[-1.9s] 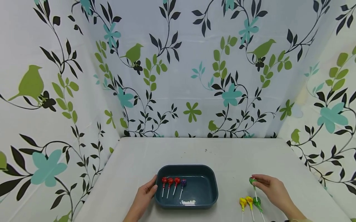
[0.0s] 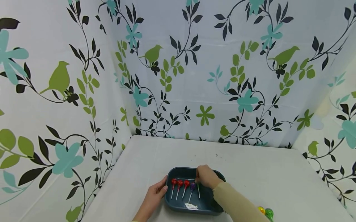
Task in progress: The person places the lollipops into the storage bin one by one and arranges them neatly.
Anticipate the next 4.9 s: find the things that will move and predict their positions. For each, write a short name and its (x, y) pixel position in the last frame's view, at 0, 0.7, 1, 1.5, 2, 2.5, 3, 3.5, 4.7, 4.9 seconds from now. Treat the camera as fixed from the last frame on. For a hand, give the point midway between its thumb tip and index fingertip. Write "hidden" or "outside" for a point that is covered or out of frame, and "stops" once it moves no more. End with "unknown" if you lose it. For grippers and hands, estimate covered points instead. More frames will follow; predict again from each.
green lollipop: (270, 215) (270, 215) (270, 215) (270, 215) (270, 215) (270, 215) (270, 215) (270, 215) (268, 192) (251, 183)
right hand: (193, 180) (195, 183) (195, 182) (197, 180) (210, 164) (290, 167) (298, 185) (274, 200) (262, 186) (245, 177)

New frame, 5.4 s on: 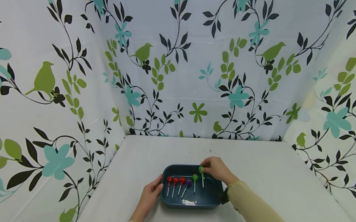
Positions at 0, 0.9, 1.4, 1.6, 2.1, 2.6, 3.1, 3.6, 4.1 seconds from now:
green lollipop: (202, 173) (201, 182) stops
right hand: (198, 168) (198, 176) (198, 177) (198, 177) (198, 175) (231, 163) (259, 176) (248, 197) (249, 197)

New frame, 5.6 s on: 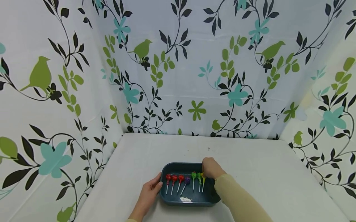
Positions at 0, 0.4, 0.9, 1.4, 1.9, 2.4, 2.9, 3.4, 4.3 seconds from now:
yellow lollipop: (246, 204) (246, 204) (246, 204) (246, 204) (246, 204) (246, 204) (246, 204) (245, 203) (227, 179)
right hand: (201, 174) (204, 174) (203, 176) (203, 177) (203, 167) (249, 164) (254, 179) (243, 197) (224, 175)

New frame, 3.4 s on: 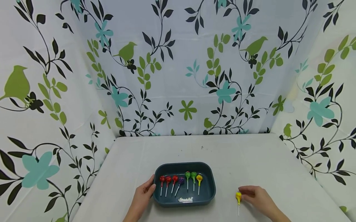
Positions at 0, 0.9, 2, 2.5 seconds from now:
yellow lollipop: (239, 199) (219, 176) (202, 182) (203, 186)
right hand: (235, 193) (216, 173) (199, 174) (198, 176)

